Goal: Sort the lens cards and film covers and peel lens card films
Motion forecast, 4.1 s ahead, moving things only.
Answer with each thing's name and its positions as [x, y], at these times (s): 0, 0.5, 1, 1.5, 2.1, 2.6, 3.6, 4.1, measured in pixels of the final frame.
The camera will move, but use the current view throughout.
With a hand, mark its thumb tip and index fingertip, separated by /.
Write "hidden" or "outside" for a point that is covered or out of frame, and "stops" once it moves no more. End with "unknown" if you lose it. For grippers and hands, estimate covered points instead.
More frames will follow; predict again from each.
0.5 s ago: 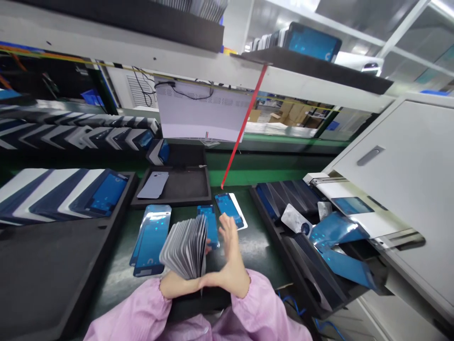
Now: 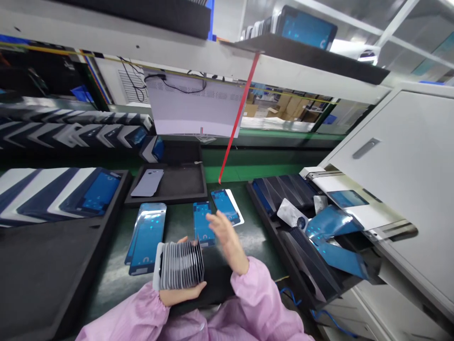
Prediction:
stack of white phone back covers with blue film: [180, 264] [170, 258] [159, 252] [160, 251] [172, 251] [188, 243] [176, 258] [177, 260]
white phone back cover with blue film: [203, 222] [200, 218] [225, 203] [224, 202] [244, 207] [222, 234] [217, 236] [246, 231]
white phone back cover with blue film: [225, 207] [225, 207] [225, 207] [225, 207] hidden hidden hidden [215, 238]
right hand: [212, 249]/[213, 217] [203, 238]/[214, 212] [233, 221]/[229, 215] [225, 216]/[229, 206] [253, 208]/[242, 208] [233, 244]/[222, 232] [221, 252]/[221, 237] [257, 235]/[255, 231]

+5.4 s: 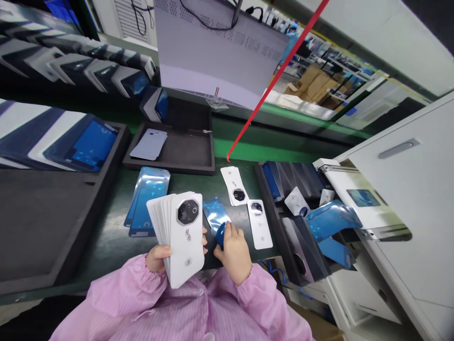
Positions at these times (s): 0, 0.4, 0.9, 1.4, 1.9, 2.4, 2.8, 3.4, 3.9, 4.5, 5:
stack of white phone back covers with blue film: [180, 237] [188, 224] stops
white phone back cover with blue film: [217, 220] [219, 236] [220, 237] [219, 237] [218, 237] [216, 233] [221, 237] stops
clear lens film: hidden hidden hidden hidden hidden [215, 233] [259, 214] [242, 194] stops
left hand: [171, 250]/[201, 229] [189, 234]/[207, 220] [198, 229]/[211, 220] [197, 230]/[208, 221] [199, 230]/[209, 219] [204, 230]/[210, 219] [200, 229]/[208, 219] [199, 229]/[208, 219] stops
right hand: [222, 243]/[224, 222] [230, 240]/[226, 234] [228, 232]/[227, 229] [229, 232]/[227, 232] [228, 233]/[228, 232] [225, 237]/[218, 239] [267, 222]/[264, 221] [248, 192]/[249, 191] [246, 188]/[246, 188] [243, 191]/[244, 191] [243, 192]/[241, 191]

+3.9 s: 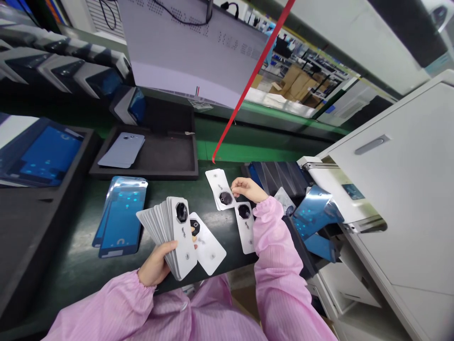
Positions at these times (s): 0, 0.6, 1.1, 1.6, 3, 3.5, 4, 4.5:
stack of white phone back covers with blue film: [172, 235] [172, 235] [173, 235] [166, 243] [172, 249] [159, 244] [160, 235] [161, 234]
white phone back cover with blue film: [245, 227] [245, 227] [245, 227] [245, 219] [256, 233] [194, 243] [207, 220] [203, 217]
left hand: [179, 240]/[190, 226] [178, 240]/[190, 226] [177, 240]/[189, 226] [163, 249]/[186, 230] [184, 270]/[190, 231] [187, 264]/[198, 230] [171, 248]/[182, 221] [175, 245]/[180, 221]
right hand: [231, 191]/[231, 191] [228, 194]/[230, 194] [229, 195]/[227, 194] [234, 220]/[237, 208] [225, 270]/[237, 238] [220, 280]/[214, 271] [220, 245]/[212, 237] [222, 236]/[211, 233]

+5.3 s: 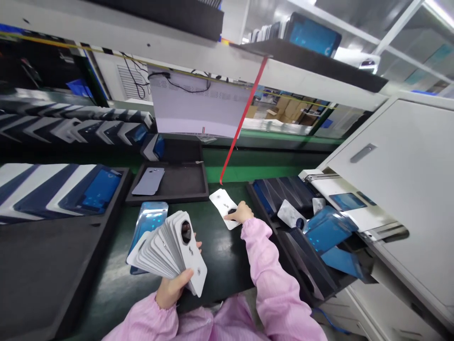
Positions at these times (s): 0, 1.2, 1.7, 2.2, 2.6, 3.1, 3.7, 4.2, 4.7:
stack of white phone back covers with blue film: [174, 250] [188, 250] [218, 239] [225, 225] [241, 196] [238, 201] [239, 200] [231, 205] [233, 205]
left hand: [190, 267]/[195, 244] [207, 282]/[205, 246] [216, 257]/[212, 226] [225, 265]/[217, 220] [140, 238]/[123, 221] [152, 239]/[132, 224] [239, 192]/[238, 190] [221, 196]/[221, 196] [223, 195]/[220, 193]
right hand: [224, 218]/[236, 208] [202, 291]/[227, 211] [205, 267]/[213, 227] [223, 223]/[229, 211] [237, 196]/[239, 194] [233, 204]/[245, 192] [238, 205]/[248, 191] [231, 204]/[235, 193] [238, 206]/[251, 198]

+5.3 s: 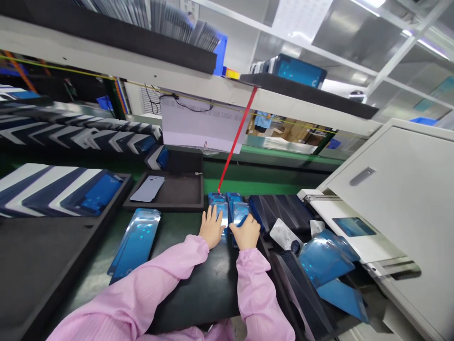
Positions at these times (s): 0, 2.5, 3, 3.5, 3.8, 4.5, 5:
bunch of blue-filmed phone back covers: [326, 261] [326, 261] [319, 275] [318, 273] [317, 269] [294, 305] [234, 285]
right hand: [235, 224]/[248, 216] [163, 337]/[171, 275] [349, 300]/[364, 305] [360, 273]/[346, 269] [328, 264]/[332, 263] [310, 320]/[310, 310] [233, 294]/[231, 286]

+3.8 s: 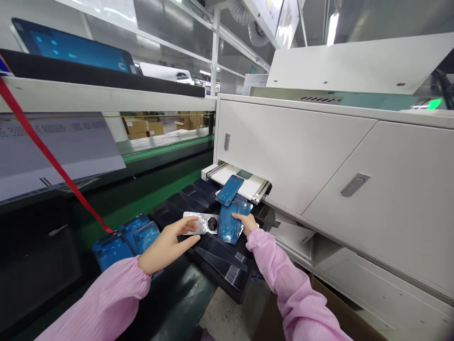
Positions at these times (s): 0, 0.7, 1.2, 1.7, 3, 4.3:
bunch of blue-filmed phone back covers: [233, 221] [198, 291] [154, 325] outside outside outside
marbled white phone back cover: [201, 224] [201, 224] [201, 224] [201, 224] [131, 331] [145, 330]
left hand: [199, 236]/[200, 219] [200, 294]/[201, 268] outside/[146, 318] outside/[135, 315] outside/[48, 327] [119, 325]/[144, 285]
right hand: [232, 214]/[236, 211] [191, 310]/[191, 297] outside outside [146, 339]/[157, 328] [144, 337]/[142, 308]

